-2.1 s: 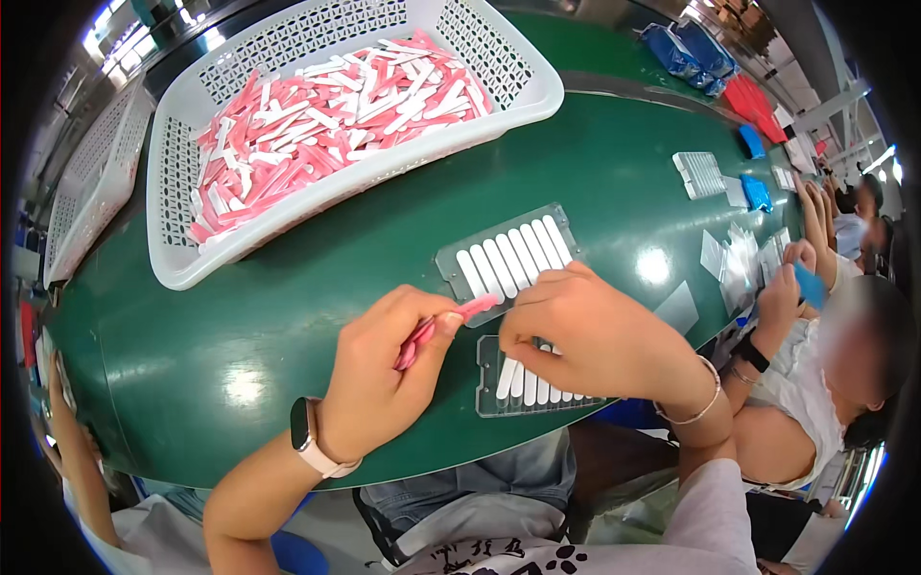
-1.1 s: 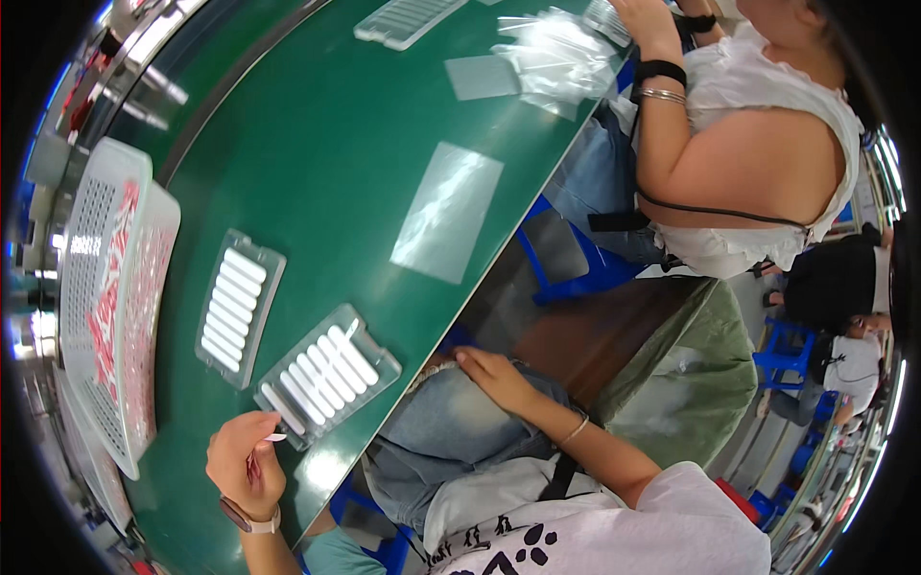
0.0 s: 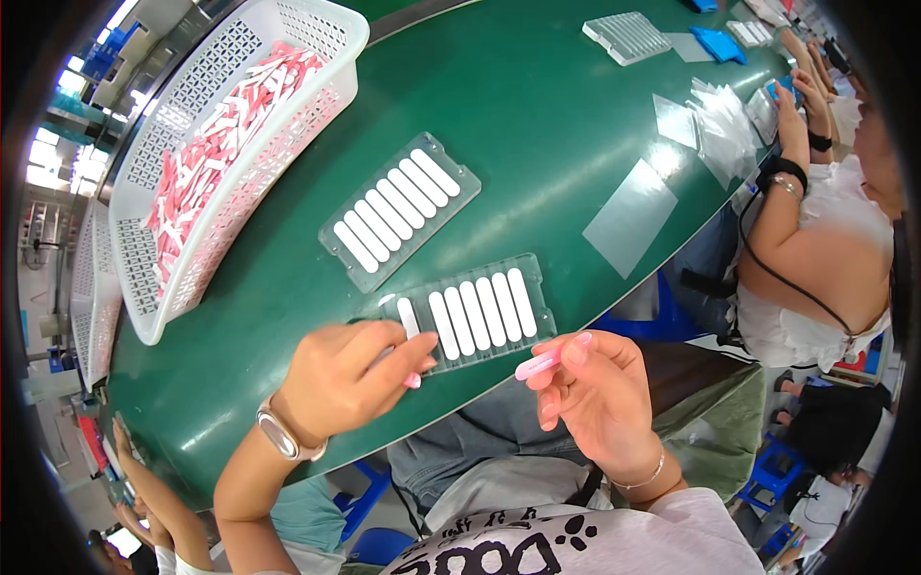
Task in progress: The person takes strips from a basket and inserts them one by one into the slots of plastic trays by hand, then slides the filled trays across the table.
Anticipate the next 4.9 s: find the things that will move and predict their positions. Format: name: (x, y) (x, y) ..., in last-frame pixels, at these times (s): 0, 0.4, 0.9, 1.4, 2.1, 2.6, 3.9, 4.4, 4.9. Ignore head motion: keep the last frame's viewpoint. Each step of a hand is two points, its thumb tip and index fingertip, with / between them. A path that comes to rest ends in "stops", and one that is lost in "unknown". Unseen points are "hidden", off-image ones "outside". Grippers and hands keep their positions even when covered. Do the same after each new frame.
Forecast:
clear plastic slotted tray: (399, 211) (399, 211) (399, 211) (399, 211) (374, 135) (415, 100) (408, 101) stops
clear plastic slotted tray: (468, 316) (468, 316) (468, 316) (458, 321) (501, 159) (501, 159) (501, 159) hidden hidden
clear plastic slotted tray: hidden hidden hidden hidden (609, 51) (462, 340) (432, 308) stops
bunch of pink and white strips: (412, 378) (421, 400) (427, 402) (433, 405) hidden hidden (295, 338) (334, 333) (375, 347)
pink and white strip: (544, 361) (524, 314) (438, 334) (431, 323) hidden hidden hidden hidden hidden
pink and white strip: hidden hidden hidden hidden hidden hidden (470, 299) (489, 275) (476, 282)
left hand: (415, 366)/(424, 340) (410, 391)/(440, 344) (410, 403)/(433, 372) (424, 397)/(442, 352) (335, 209)/(314, 178) (371, 136)/(372, 123) (283, 335)/(306, 271) (331, 316)/(356, 249) (389, 362)/(370, 251)
right hand: (576, 346)/(537, 361) (549, 311)/(530, 295) (446, 323)/(445, 313) (507, 357)/(438, 266) (639, 70)/(600, 28) (534, 333)/(436, 273) (508, 324)/(486, 327) (487, 257)/(490, 220) (423, 317)/(411, 292)

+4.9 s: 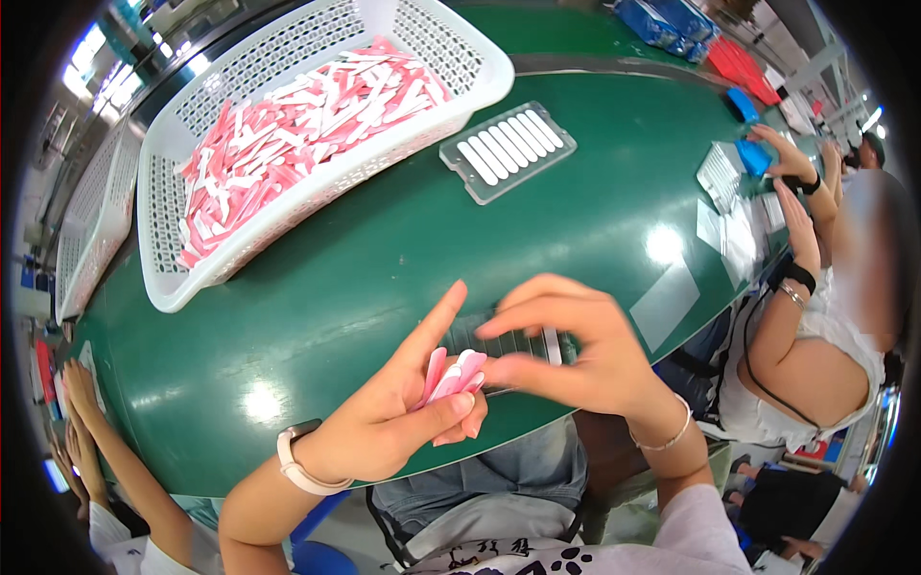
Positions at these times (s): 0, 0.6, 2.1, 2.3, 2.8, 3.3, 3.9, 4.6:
bunch of pink and white strips: (452, 378) (431, 333) (425, 346) (435, 349) (414, 340) (391, 327) (414, 345) (455, 361)
pink and white strip: hidden (490, 308) (526, 346) stops
pink and white strip: hidden hidden (554, 320) (550, 327) (557, 328) (545, 326) (540, 338) (540, 338)
left hand: (471, 395)/(456, 285) (431, 347)/(462, 348) (423, 341)/(465, 361) (431, 350)/(467, 368) (413, 344)/(447, 357) (392, 319)/(430, 342) (417, 331)/(461, 321) (473, 377)/(488, 347)
right hand: (503, 358)/(498, 334) (532, 316)/(533, 304) (541, 399)/(544, 369) (552, 388)/(561, 346) (567, 318)/(578, 304) (547, 326)/(547, 310) (539, 389)/(544, 348) (515, 362)/(515, 357)

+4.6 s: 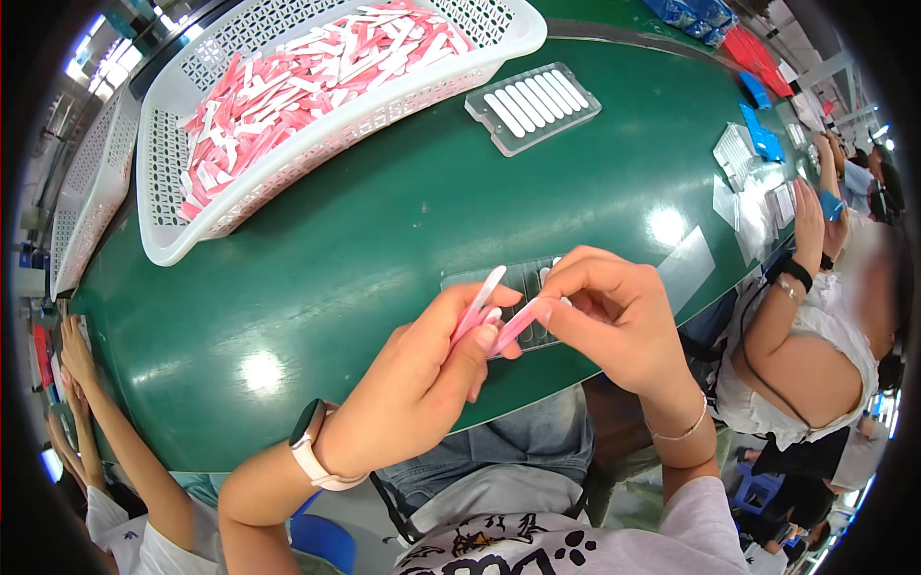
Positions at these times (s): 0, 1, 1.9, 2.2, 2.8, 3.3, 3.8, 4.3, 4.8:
bunch of pink and white strips: (476, 313) (459, 300) (537, 367) (535, 374) (514, 356) (492, 337) (433, 333) (447, 317) (474, 321)
pink and white strip: (518, 325) (536, 303) (536, 295) (533, 293) (537, 304) stops
pink and white strip: hidden hidden (606, 314) (561, 356) (590, 335) (629, 273) (562, 319) (525, 328) (524, 303)
left hand: (497, 329)/(511, 300) (463, 291)/(501, 313) (516, 372)/(530, 310) (513, 379)/(524, 317) (523, 377)/(521, 340) (505, 341)/(523, 308) (454, 317)/(495, 313) (467, 313)/(496, 284) (489, 321)/(513, 319)
right hand: (539, 316)/(539, 311) (538, 288)/(543, 266) (605, 315)/(618, 310) (589, 348)/(593, 343) (590, 339)/(601, 336) (655, 333)/(672, 306) (599, 312)/(594, 304) (534, 305)/(522, 263) (523, 287)/(520, 264)

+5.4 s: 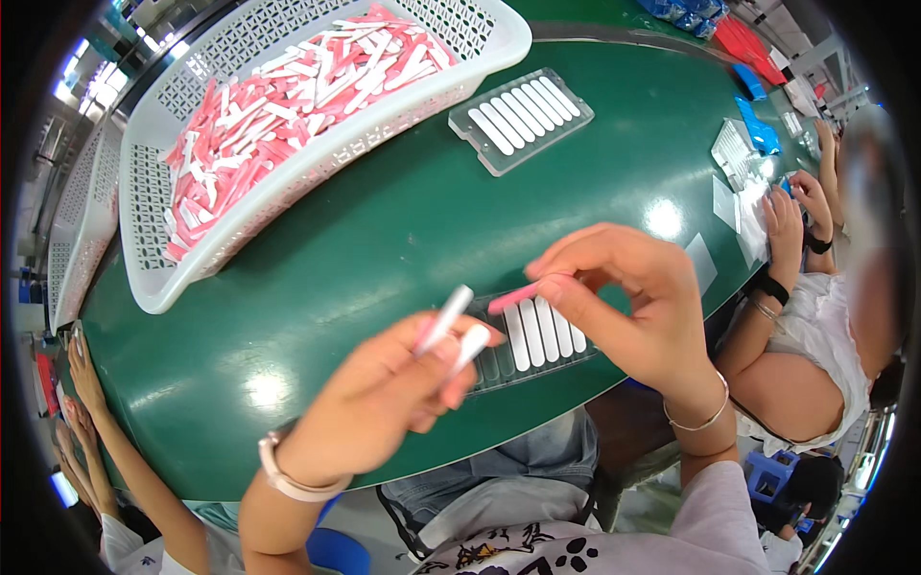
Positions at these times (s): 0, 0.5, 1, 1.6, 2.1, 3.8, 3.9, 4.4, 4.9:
clear plastic slotted tray: (525, 338) (525, 338) (525, 338) (525, 338) (525, 338) (525, 338) (525, 338) (502, 319) (617, 241)
bunch of pink and white strips: (450, 335) (417, 345) (436, 360) (381, 332) (396, 293) (450, 373) (408, 351) (419, 333) (500, 334)
pink and white strip: (518, 296) (506, 338) (498, 343) (498, 343) (498, 343) (498, 343) (498, 343) hidden hidden
pink and white strip: hidden hidden (500, 327) (535, 342) (516, 347) (479, 349) (479, 349) hidden hidden
left hand: (451, 341)/(482, 343) (407, 292)/(457, 339) (474, 350)/(496, 371) (384, 273)/(424, 314) (403, 282)/(435, 305) (454, 328)/(469, 385) (383, 274)/(444, 347) (394, 287)/(457, 320) (305, 425)/(318, 416)
right hand: (544, 299)/(546, 294) (521, 412)/(523, 358) (526, 324)/(507, 298) (559, 369)/(555, 371) (518, 369)/(513, 350) (531, 342)/(532, 323) (519, 306)/(517, 298) (462, 319)/(488, 236) (611, 279)/(683, 187)

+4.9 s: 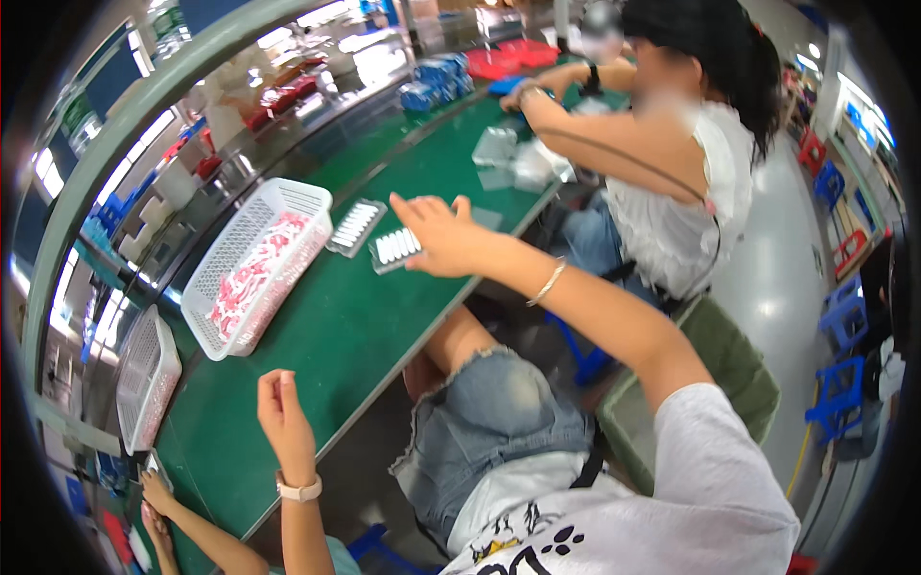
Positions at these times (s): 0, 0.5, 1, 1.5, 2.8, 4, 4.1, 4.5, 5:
bunch of pink and white strips: (356, 310) (395, 303) (446, 317) (428, 365) hidden hidden hidden hidden (489, 329)
cardboard box with green liner: (705, 381) (705, 381) (680, 395) (685, 406) (707, 464) stops
left hand: (282, 375)/(292, 380) (414, 317)/(393, 307) (458, 326)/(431, 311) (454, 354)/(426, 371) (512, 482)/(507, 484) (487, 363)/(471, 366) (459, 355)/(444, 355) (467, 346)/(460, 342) (494, 334)/(480, 337)
right hand: (416, 266)/(400, 201) (534, 396)/(548, 374) (598, 434)/(604, 421) (591, 435)/(601, 419) (513, 355)/(511, 339) (584, 370)/(585, 371) (551, 369)/(553, 371) (558, 383)/(559, 383) (507, 328)/(511, 323)

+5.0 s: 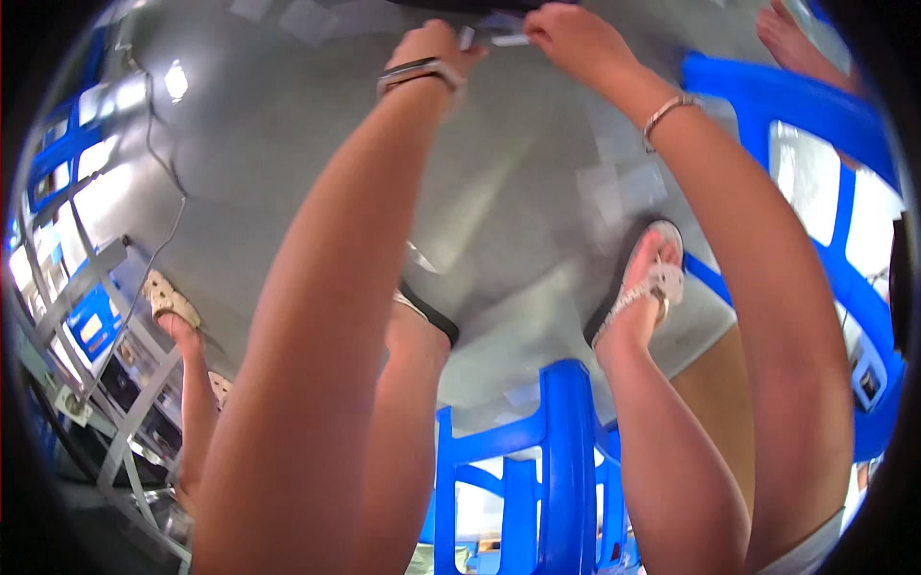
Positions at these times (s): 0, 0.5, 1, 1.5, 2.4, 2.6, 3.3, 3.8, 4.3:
bunch of pink and white strips: (466, 37) (326, 153) (372, 412) (378, 403) hidden hidden outside hidden hidden
pink and white strip: (511, 39) (494, 54) (517, 188) (478, 254) hidden hidden hidden hidden hidden
blue plastic stool: (532, 474) (532, 474) (532, 474) (532, 474) (532, 474) (537, 430) (521, 420) hidden hidden
left hand: (478, 52)/(434, 54) (330, 167)/(327, 187) (374, 404)/(386, 413) (384, 400)/(376, 405) (334, 403)/(345, 402) (279, 453)/(289, 446) outside unknown
right hand: (524, 49)/(537, 38) (491, 53)/(498, 45) (516, 185)/(513, 175) (476, 254)/(474, 245) (422, 463)/(417, 457) (468, 485)/(465, 467) (421, 444)/(416, 427) (493, 153)/(491, 149) (328, 351)/(345, 323)

